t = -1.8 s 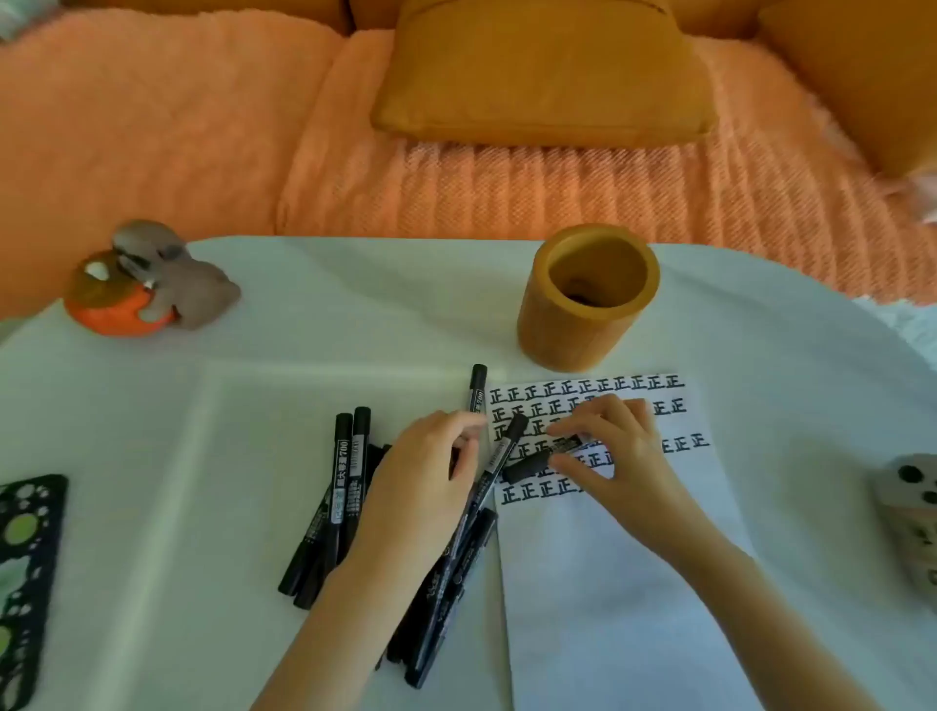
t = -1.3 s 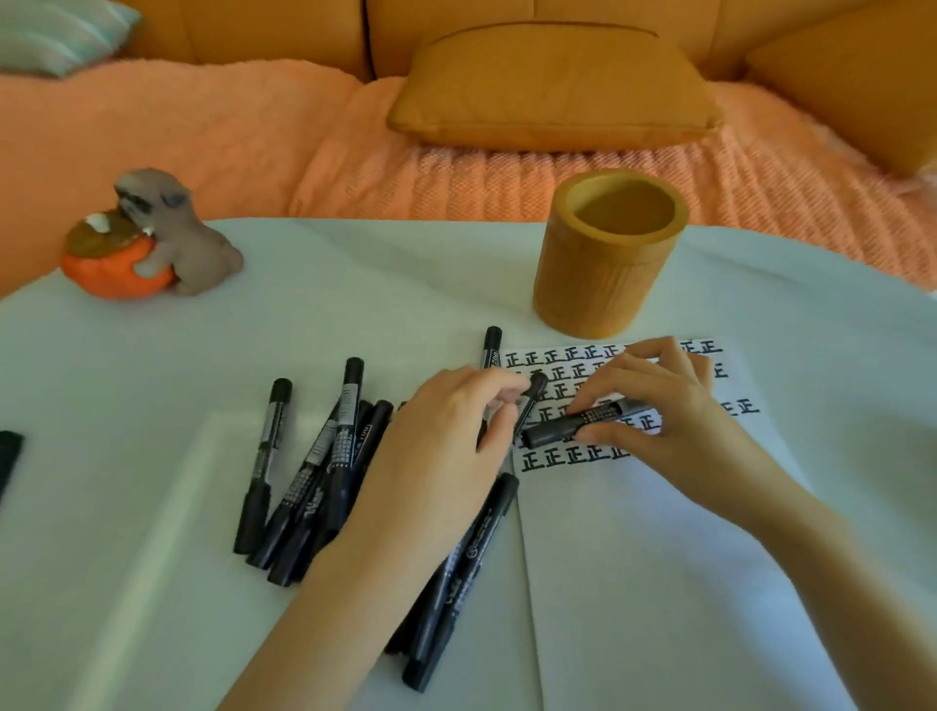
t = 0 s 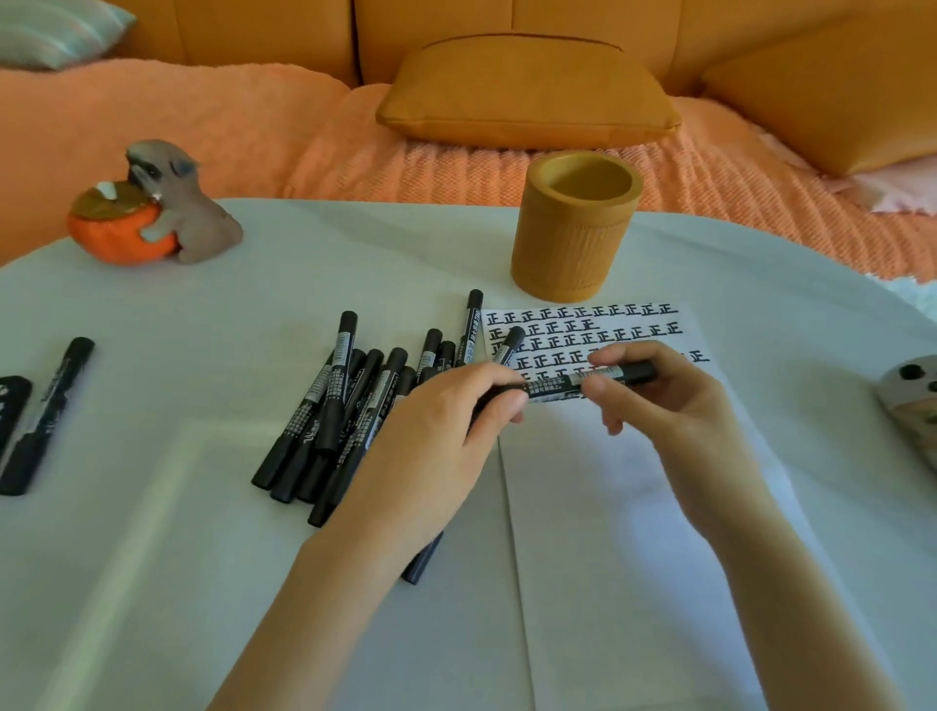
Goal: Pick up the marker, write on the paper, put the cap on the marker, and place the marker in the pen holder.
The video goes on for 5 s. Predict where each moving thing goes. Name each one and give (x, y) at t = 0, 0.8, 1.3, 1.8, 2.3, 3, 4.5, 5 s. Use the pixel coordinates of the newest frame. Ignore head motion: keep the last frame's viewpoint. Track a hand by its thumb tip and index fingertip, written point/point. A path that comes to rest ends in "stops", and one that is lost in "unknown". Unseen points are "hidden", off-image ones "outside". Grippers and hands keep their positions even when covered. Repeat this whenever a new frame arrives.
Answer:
black marker: (568, 386) (581, 392) (605, 376) (611, 386) (601, 393) (602, 393) (599, 398) (608, 398)
black marker cap: (501, 393) (508, 418) (475, 397) (463, 404) (469, 439) (473, 444) stops
black marker: (337, 378) (337, 378) (337, 378) (292, 361) (178, 375) (136, 353) (159, 348) (159, 348)
left hand: (527, 391)/(536, 388) (557, 406)/(539, 427) (520, 382)/(538, 383) (497, 418)/(514, 390) (506, 453)/(518, 424) (507, 454)/(510, 447) (509, 464)/(515, 449) (509, 462)/(514, 448)
right hand: (571, 391)/(587, 367) (573, 362)/(565, 394) (594, 352)/(610, 373) (571, 361)/(569, 379) (549, 372)/(567, 398) (547, 375)/(563, 400) (546, 381)/(558, 402) (551, 386)/(564, 407)

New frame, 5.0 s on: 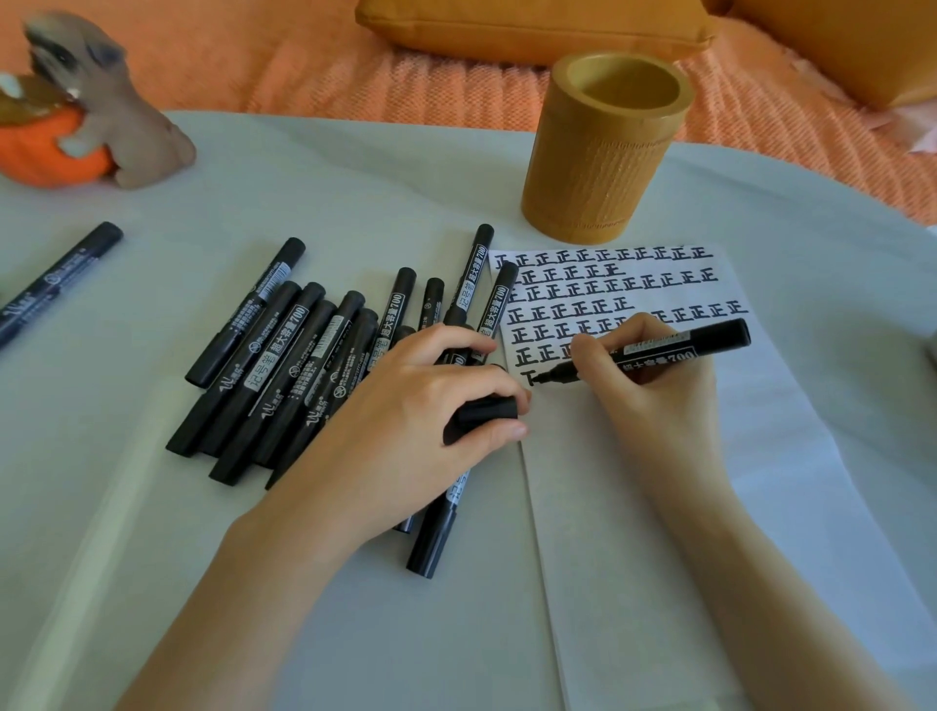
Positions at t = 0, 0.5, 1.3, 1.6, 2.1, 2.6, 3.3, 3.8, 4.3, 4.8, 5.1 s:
black marker: (644, 353) (642, 354) (637, 358) (636, 359) (649, 356) (684, 337) (679, 328) (627, 338) (621, 316) (565, 327) (623, 233)
black marker cap: (486, 412) (486, 413) (491, 419) (491, 420) (491, 418) (499, 407) (524, 364) (521, 368) (525, 344) (488, 319) (626, 160)
left hand: (531, 429)/(534, 412) (530, 430)/(536, 413) (531, 437)/(532, 414) (531, 439)/(532, 415) (535, 439)/(534, 414) (546, 427)/(553, 395) (579, 382)/(537, 346) (577, 377)/(532, 363) (583, 345)/(558, 325) (559, 306)/(544, 316) (544, 304)/(541, 312)
right hand: (576, 339)/(590, 363) (574, 337)/(590, 360) (567, 343)/(584, 368) (564, 341)/(582, 366) (581, 344)/(600, 365) (615, 312)/(639, 340) (607, 302)/(631, 348) (568, 323)/(580, 357) (560, 301)/(555, 376) (543, 337)/(541, 314) (600, 245)/(615, 226)

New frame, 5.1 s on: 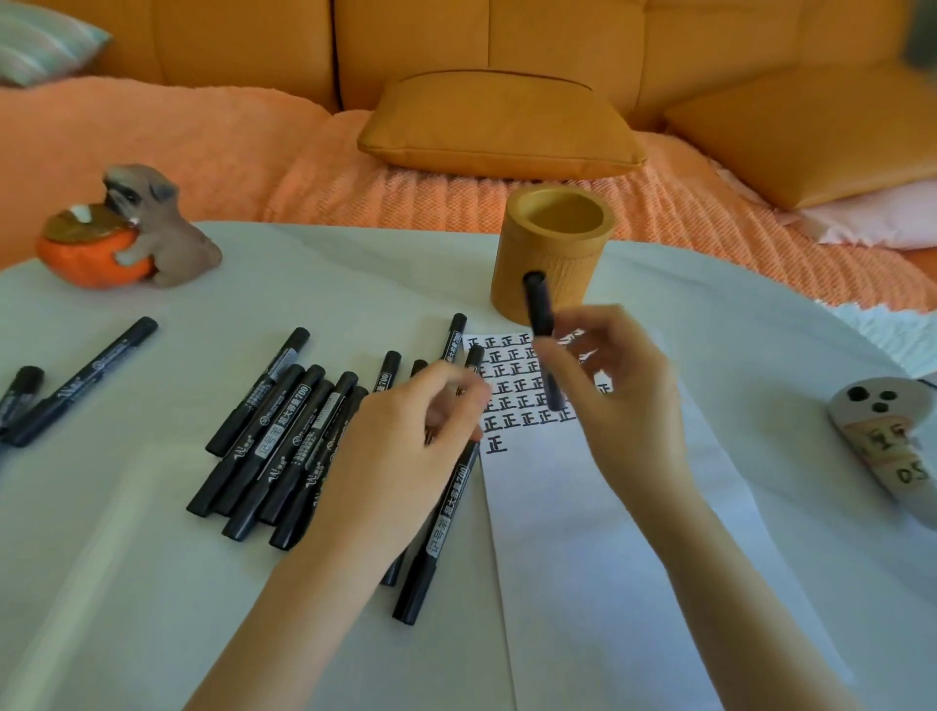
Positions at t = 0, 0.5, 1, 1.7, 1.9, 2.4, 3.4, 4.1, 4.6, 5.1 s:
black marker: (543, 340) (580, 144) (575, 195) (579, 205) stops
black marker: (439, 528) (439, 528) (439, 528) (439, 528) (439, 535) (482, 428) (525, 408) (614, 398) (593, 411) (581, 415)
black marker cap: (537, 298) (597, 81) (581, 182) (586, 191) stops
black marker cap: (411, 598) (411, 598) (411, 598) (411, 598) (417, 601) (425, 562) (448, 446) (481, 489) (478, 507) (477, 506)
left hand: (495, 388)/(495, 392) (489, 421)/(495, 409) (465, 419)/(475, 407) (439, 413)/(456, 408) (438, 412)/(454, 408) (482, 427)/(480, 428) (520, 422)/(515, 447) (514, 512)/(524, 483) (509, 526)/(531, 493) (507, 523)/(526, 494)
right hand: (538, 341)/(547, 329) (588, 120)/(594, 115) (570, 223)/(571, 215) (457, 497)/(447, 469) (454, 501)/(443, 473) (477, 439)/(481, 421) (523, 377)/(525, 414) (564, 372)/(551, 393) (548, 392)/(562, 422) (534, 398)/(549, 423)

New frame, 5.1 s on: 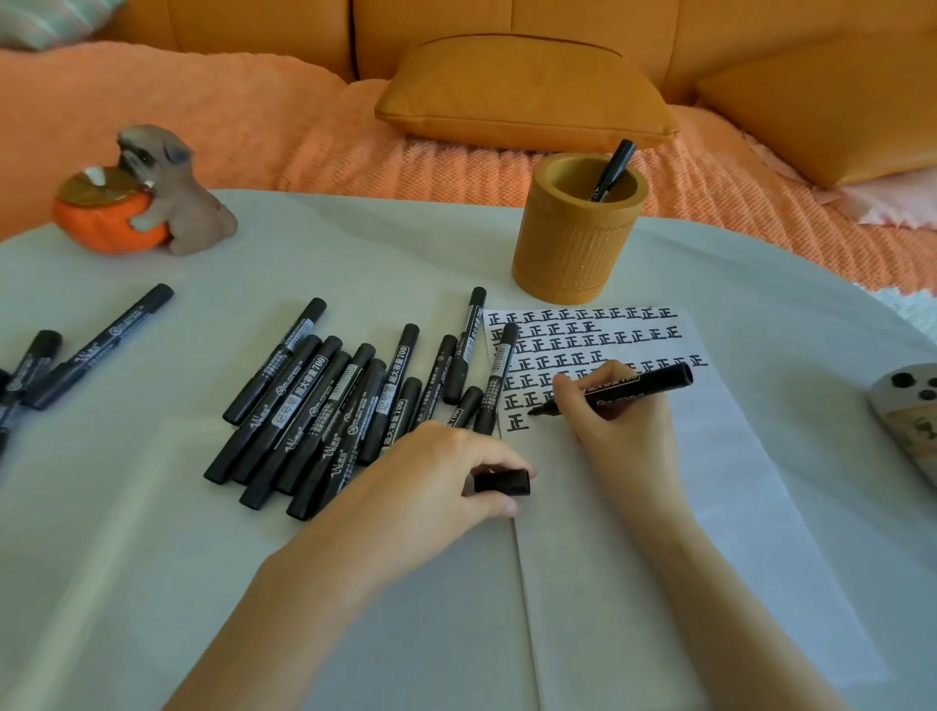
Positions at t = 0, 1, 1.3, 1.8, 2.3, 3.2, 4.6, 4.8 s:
black marker cap: (502, 482) (501, 480) (502, 481) (501, 482) (501, 481) (501, 481) (518, 435) (522, 428)
left hand: (529, 502)/(549, 473) (529, 500)/(550, 473) (527, 499)/(552, 472) (528, 500)/(552, 473) (528, 496)/(553, 472) (526, 500)/(552, 475) (546, 456)/(533, 433) (547, 445)/(537, 431)
right hand: (558, 375)/(573, 401) (569, 384)/(584, 405) (571, 379)/(583, 403) (573, 379)/(587, 404) (564, 382)/(576, 406) (571, 384)/(586, 408) (563, 367)/(595, 413) (563, 366)/(599, 412)

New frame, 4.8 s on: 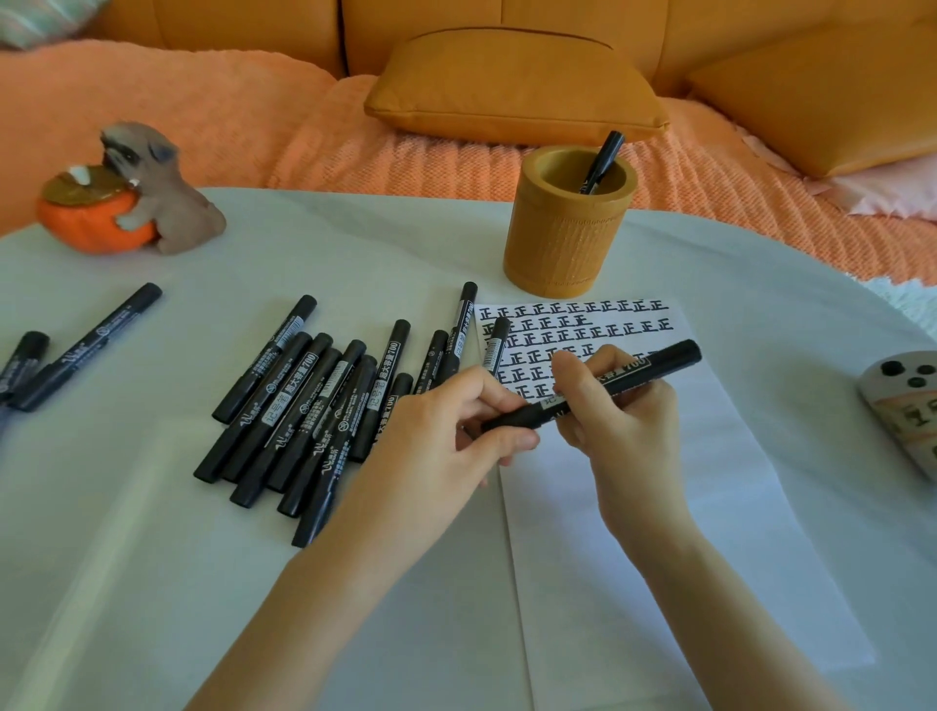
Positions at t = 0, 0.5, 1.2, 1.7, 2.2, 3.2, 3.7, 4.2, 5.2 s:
black marker: (593, 388) (582, 382) (536, 367) (662, 150) (600, 146) (608, 163) stops
black marker: (493, 352) (493, 352) (493, 352) (493, 352) (493, 352) (584, 381) (602, 373) (604, 373) (632, 379)
black marker cap: (509, 421) (505, 415) (628, 232) (727, 85) (612, 115) (618, 148) stops
black marker cap: (477, 415) (477, 415) (477, 415) (477, 415) (477, 415) (517, 402) (520, 410) (523, 420) (511, 478)
left hand: (537, 438)/(527, 423) (535, 416)/(532, 414) (529, 341)/(520, 399) (502, 406)/(490, 375) (510, 407)/(497, 365) (545, 408)/(545, 379) (568, 398)/(555, 425) (581, 401)/(569, 431) (537, 498)/(563, 475)
right hand: (552, 358)/(588, 404) (541, 351)/(590, 409) (533, 372)/(533, 353) (657, 133)/(655, 142) (593, 136)/(612, 130) (559, 352)/(571, 405) (566, 352)/(575, 416) (563, 350)/(575, 401) (572, 362)/(582, 393)

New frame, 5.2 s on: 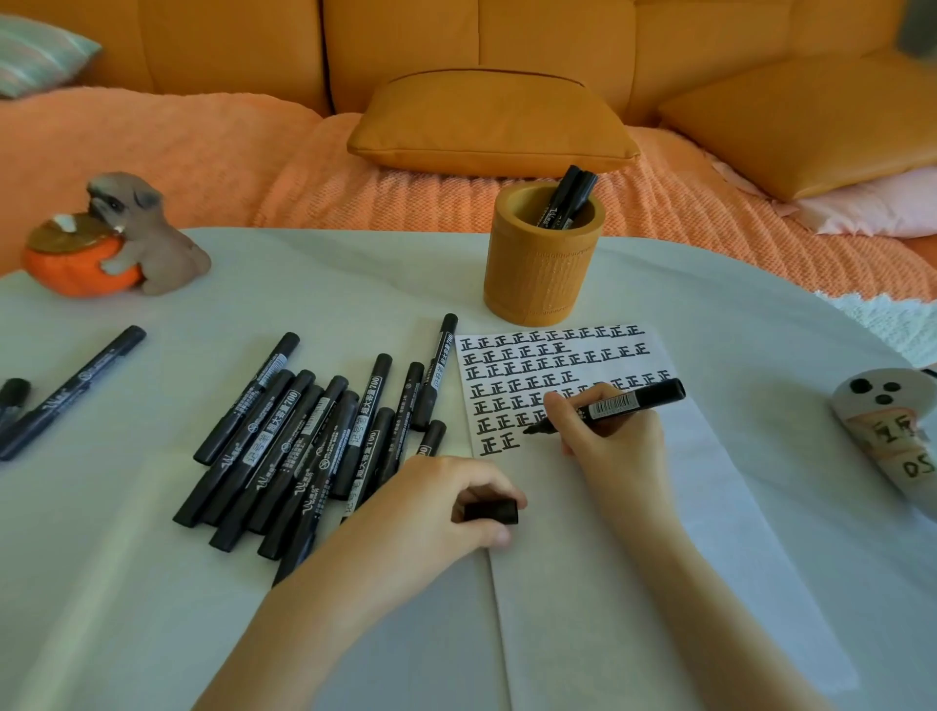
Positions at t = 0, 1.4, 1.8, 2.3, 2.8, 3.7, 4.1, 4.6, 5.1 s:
black marker: (606, 408) (605, 410) (609, 410) (611, 409) (601, 412) (603, 412) (615, 410) (642, 398) (623, 412)
black marker cap: (490, 512) (491, 510) (491, 511) (491, 510) (493, 510) (491, 510) (491, 509) (495, 478) (500, 455)
left hand: (517, 530)/(542, 506) (518, 528)/(539, 505) (518, 527)/(538, 503) (517, 528)/(537, 504) (517, 529)/(537, 504) (518, 530)/(537, 502) (517, 528)/(537, 504) (524, 493)/(536, 464) (533, 472)/(518, 441)
right hand: (550, 391)/(561, 422) (550, 398)/(560, 423) (556, 401)/(563, 426) (558, 396)/(567, 425) (545, 397)/(554, 424) (549, 404)/(561, 427) (566, 403)/(578, 430) (593, 360)/(589, 402) (573, 380)/(592, 418)

